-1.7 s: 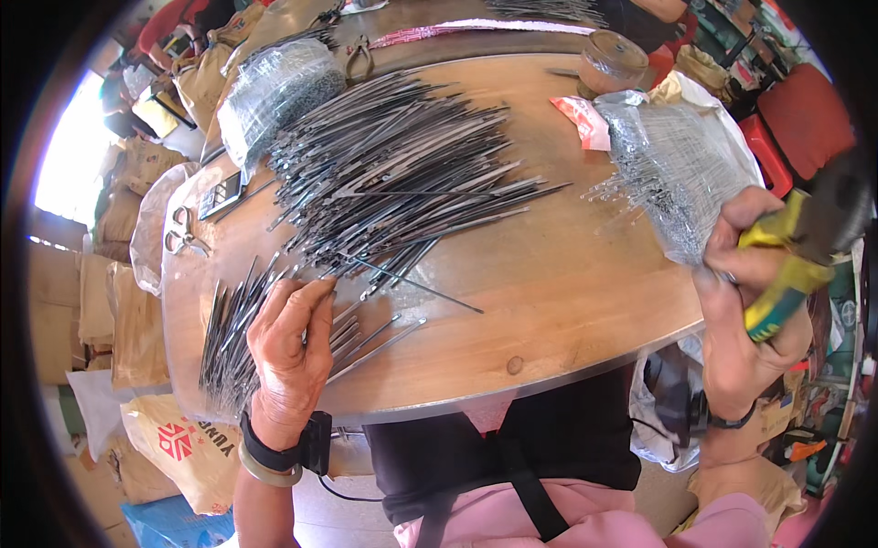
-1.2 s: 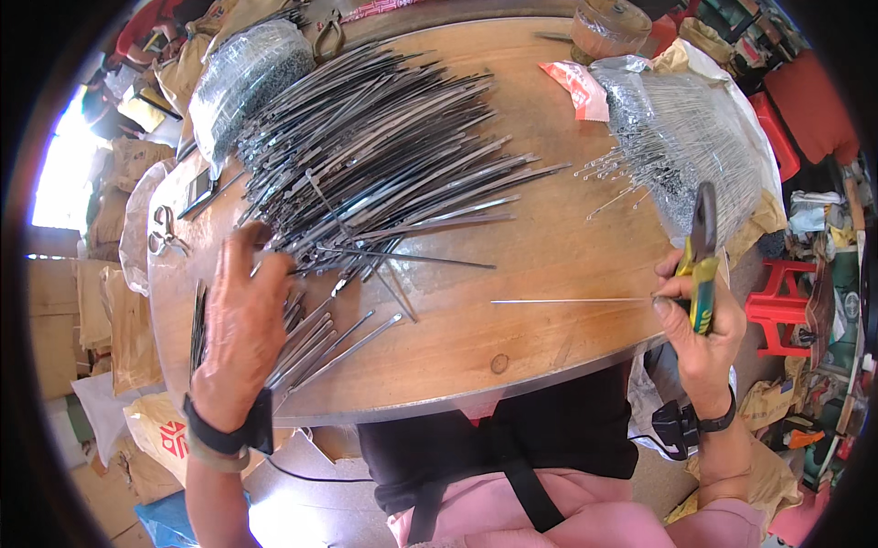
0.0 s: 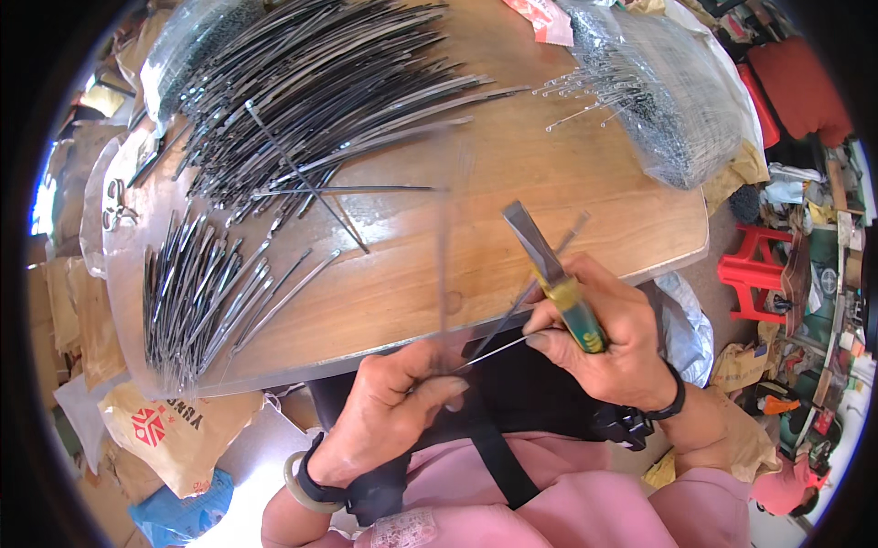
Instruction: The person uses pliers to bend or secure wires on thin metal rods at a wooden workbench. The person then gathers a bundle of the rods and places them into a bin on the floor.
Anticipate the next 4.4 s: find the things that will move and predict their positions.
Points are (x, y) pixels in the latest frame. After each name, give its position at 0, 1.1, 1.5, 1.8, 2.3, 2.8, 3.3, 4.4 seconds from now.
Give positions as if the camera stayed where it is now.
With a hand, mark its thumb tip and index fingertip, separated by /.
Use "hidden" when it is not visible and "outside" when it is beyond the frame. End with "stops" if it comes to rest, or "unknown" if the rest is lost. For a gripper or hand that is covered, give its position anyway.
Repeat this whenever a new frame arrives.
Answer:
yellow-green pliers: (556, 281) (457, 357) (552, 304) (499, 348) (440, 355) (528, 204) (665, 118) (694, 210)
hinged dark metal rod: (443, 301) (482, 296) (414, 314) (453, 321) (377, 320) (233, 335) hidden hidden
hinged dark metal rod: (305, 181) (305, 181) (305, 181) (305, 181) (305, 181) (305, 181) (313, 188) (378, 345)
thin silver wire: (494, 352) (422, 426) hidden hidden hidden hidden hidden hidden
left hand: (455, 385)/(458, 376) (459, 387)/(477, 362) (422, 347)/(444, 346) (422, 354)/(432, 352) (370, 357)/(372, 359) (246, 368)/(248, 362) (243, 170)/(261, 135) (426, 377)/(418, 357)
right hand: (540, 338)/(545, 318) (531, 363)/(516, 344) (547, 348)/(542, 314) (524, 400)/(517, 353) (488, 396)/(487, 353) (550, 270)/(547, 225) (641, 153)/(649, 127) (629, 304)/(628, 272)

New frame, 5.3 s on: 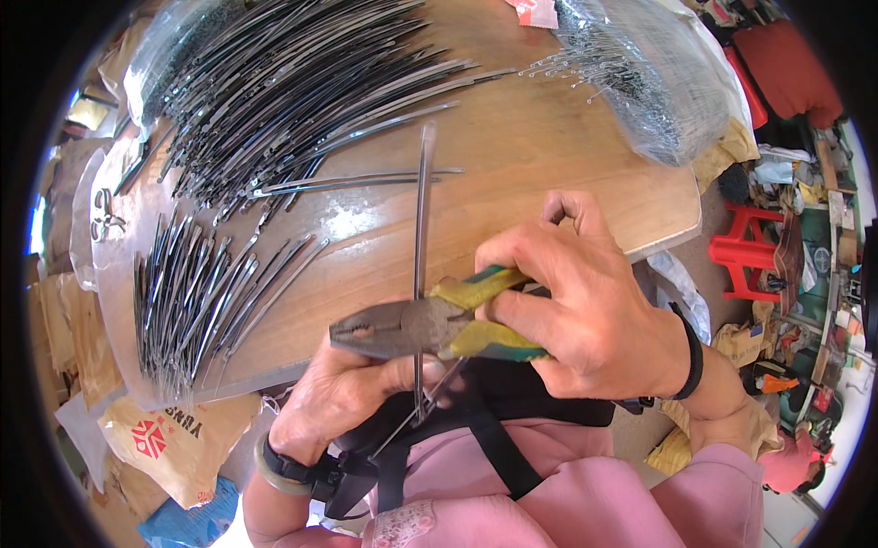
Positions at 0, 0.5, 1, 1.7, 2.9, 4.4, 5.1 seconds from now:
yellow-green pliers: (439, 326) (537, 299) (472, 325) (648, 158) (760, 139) (486, 288) (434, 364)
hinged dark metal rod: (418, 288) (445, 304) (415, 290) hidden hidden hidden hidden
hinged dark metal rod: (357, 179) (357, 179) (357, 179) (357, 179) (360, 335) (404, 324) (441, 300)
thin silver wire: hidden hidden hidden hidden (559, 273) (470, 346) (404, 428)
left hand: (433, 367)/(443, 351) (430, 337)/(439, 333) (396, 328)/(399, 328) (250, 259)/(245, 232) (394, 401)/(397, 342) (435, 380)/(434, 380) (415, 386)/(439, 355)
right hand: (531, 337)/(505, 309) (552, 337)/(548, 305) (508, 366)/(515, 327) (575, 258)/(584, 238) (754, 224)/(731, 192) (521, 329)/(513, 300) (514, 353)/(499, 341)

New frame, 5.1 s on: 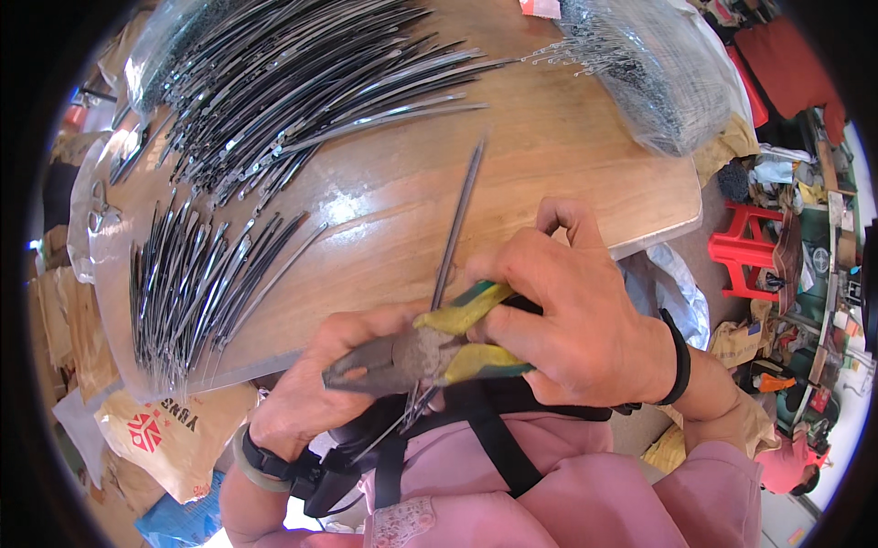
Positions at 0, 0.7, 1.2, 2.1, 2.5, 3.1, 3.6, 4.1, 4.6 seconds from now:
yellow-green pliers: (432, 352) (556, 321) (441, 339) (713, 63) (839, 192) (666, 164) (721, 167) (535, 281) (472, 299)
hinged dark metal rod: (440, 288) (470, 316) (388, 302) hidden hidden hidden hidden hidden hidden
hinged dark metal rod: hidden hidden hidden hidden hidden (430, 230) (429, 285) (438, 314) (414, 334)
thin silver wire: hidden hidden hidden hidden (770, 162) (685, 226) (592, 284) (494, 333) (439, 383)
left hand: (413, 375)/(437, 344) (449, 351)/(450, 340) (378, 342)/(383, 343) (279, 172)/(275, 149) (265, 134)/(268, 137) (368, 291)/(411, 269) (473, 344)/(479, 324) (458, 377)/(459, 375) (418, 385)/(442, 349)
right hand: (514, 342)/(499, 329) (552, 369)/(546, 332) (491, 379)/(492, 339) (699, 93)/(715, 66) (774, 172)/(785, 152) (686, 221)/(671, 219) (696, 233)/(685, 218) (583, 304)/(572, 273) (549, 324)/(524, 295)

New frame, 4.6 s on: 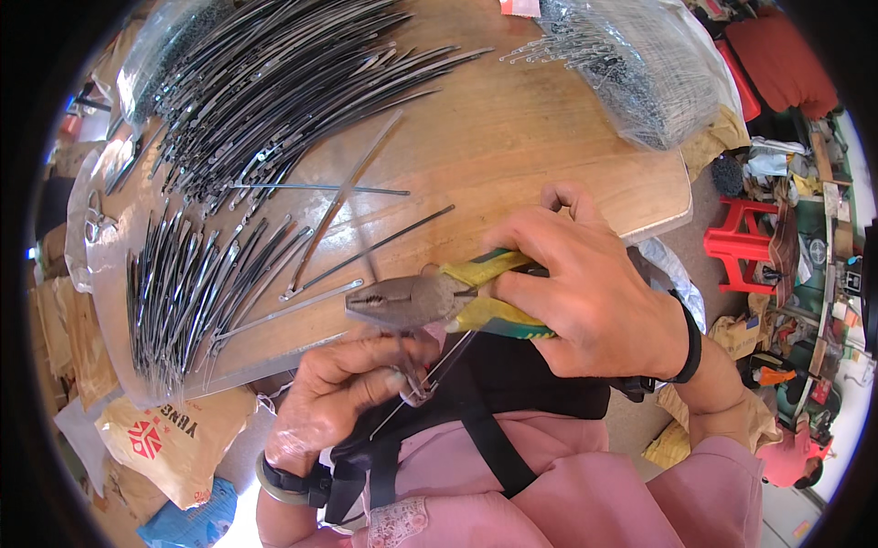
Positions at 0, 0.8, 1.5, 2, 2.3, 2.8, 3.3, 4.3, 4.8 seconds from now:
yellow-green pliers: (453, 299) (512, 320) (412, 217) (482, 226) (465, 243) (674, 104) (757, 160) (453, 264) (440, 306)
hinged dark metal rod: (398, 336) (418, 308) (215, 342) hidden hidden hidden hidden hidden hidden
hinged dark metal rod: (327, 226) (327, 226) (327, 226) (363, 206) (399, 217) (373, 209) (350, 306) (406, 310) (356, 280)
thin silver wire: hidden hidden hidden hidden hidden hidden (574, 275) (449, 328) (405, 386)
left hand: (403, 386)/(426, 350) (405, 343)/(409, 335) (202, 344)/(205, 341) (321, 285)/(305, 248) (344, 275)/(343, 256) (322, 278)/(317, 268) (407, 356)/(425, 322) (434, 379)/(440, 373) (402, 369)/(423, 335)
right hand: (531, 322)/(504, 293) (524, 369)/(517, 329) (443, 274)/(437, 236) (518, 250)/(514, 223) (524, 266)/(516, 234) (687, 131)/(691, 102) (734, 245)/(715, 216) (532, 289)/(507, 258) (522, 326)/(502, 294)

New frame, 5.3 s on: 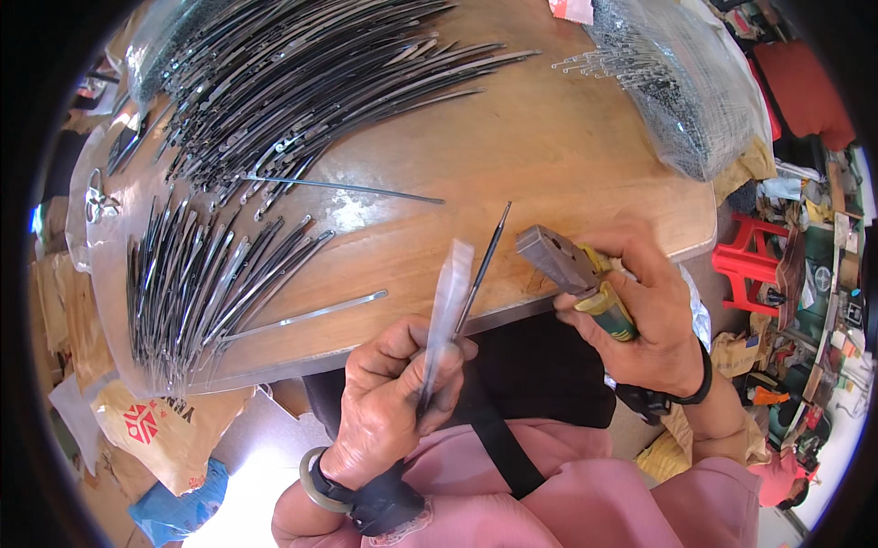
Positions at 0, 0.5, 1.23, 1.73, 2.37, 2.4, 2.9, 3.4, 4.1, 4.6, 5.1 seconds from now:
yellow-green pliers: (583, 281) (512, 349) (666, 227) (621, 83) (727, 79) (724, 74) (818, 176) (551, 268) (468, 308) (455, 335) (537, 334)
hinged dark metal rod: (343, 186) (343, 186) (343, 186) (346, 157) (436, 259) (458, 267) (401, 332) (401, 320) (394, 374) (438, 331) (452, 318)
thin silver wire: hidden hidden hidden hidden hidden hidden (649, 267) (507, 332) (436, 389) hidden hidden
left hand: (452, 352)/(461, 348) (446, 357)/(438, 349) (239, 267)/(229, 243) (251, 201)/(252, 192) (423, 330)/(408, 275) (434, 344)/(422, 284) (421, 400)/(442, 348) (460, 377)/(455, 371) (415, 395)/(445, 385) (470, 366)/(474, 367) (450, 349)/(454, 350)
right hand: (572, 322)/(579, 288) (540, 395)/(536, 356) (581, 305)/(597, 262) (653, 125)/(653, 97) (714, 100)/(729, 78) (714, 100)/(728, 78) (784, 248)/(771, 213) (563, 318)/(560, 279) (557, 332)/(536, 299) (530, 333)/(522, 316) (543, 387)/(551, 341)

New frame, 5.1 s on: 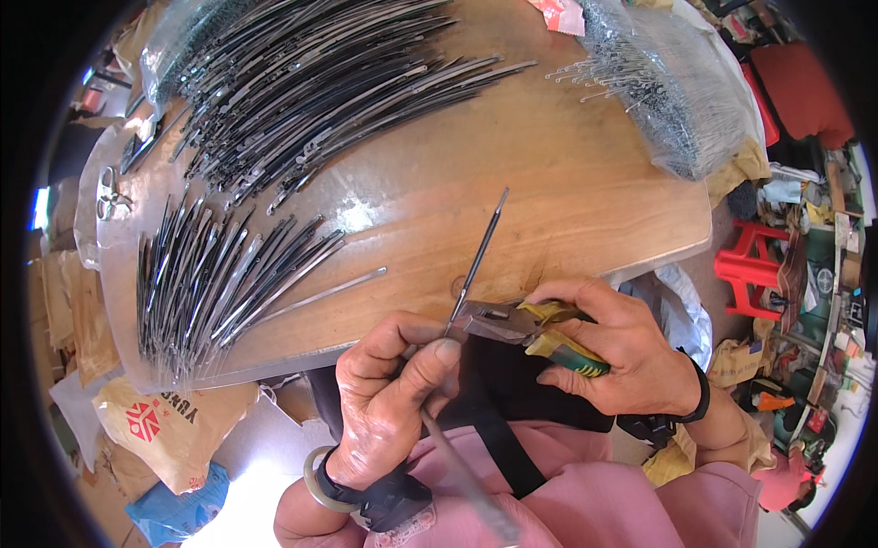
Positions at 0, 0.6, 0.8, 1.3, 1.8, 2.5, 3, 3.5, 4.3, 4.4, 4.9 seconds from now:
yellow-green pliers: (535, 332) (515, 329) (503, 322) (485, 352) (519, 359) (542, 345) (493, 342) (610, 126) (731, 200) (736, 203) (695, 201)
hinged dark metal rod: (454, 315) (469, 294) (449, 282) (404, 284) (409, 299) (419, 287) (443, 296) (243, 293) hidden hidden hidden
hinged dark metal rod: hidden hidden hidden hidden hidden hidden hidden hidden (320, 150) (311, 145) (400, 334)
thin silver wire: hidden hidden hidden hidden hidden hidden hidden hidden (622, 214) (659, 257) (561, 334)
left hand: (451, 342)/(456, 344) (457, 322)/(460, 322) (446, 315)/(447, 316) (413, 296)/(443, 281) (436, 292)/(458, 293) (453, 273)/(460, 279) (435, 342)/(426, 347) (224, 330)/(203, 294) (301, 165)/(301, 153) (305, 239)/(307, 231) (458, 370)/(458, 344)
right hand: (542, 383)/(550, 338) (542, 369)/(546, 331) (531, 372)/(542, 333) (487, 396)/(481, 356) (518, 393)/(511, 359) (546, 380)/(545, 343) (532, 386)/(525, 343) (641, 163)/(652, 144) (701, 227)/(699, 218) (717, 246)/(708, 237) (675, 273)/(663, 250)

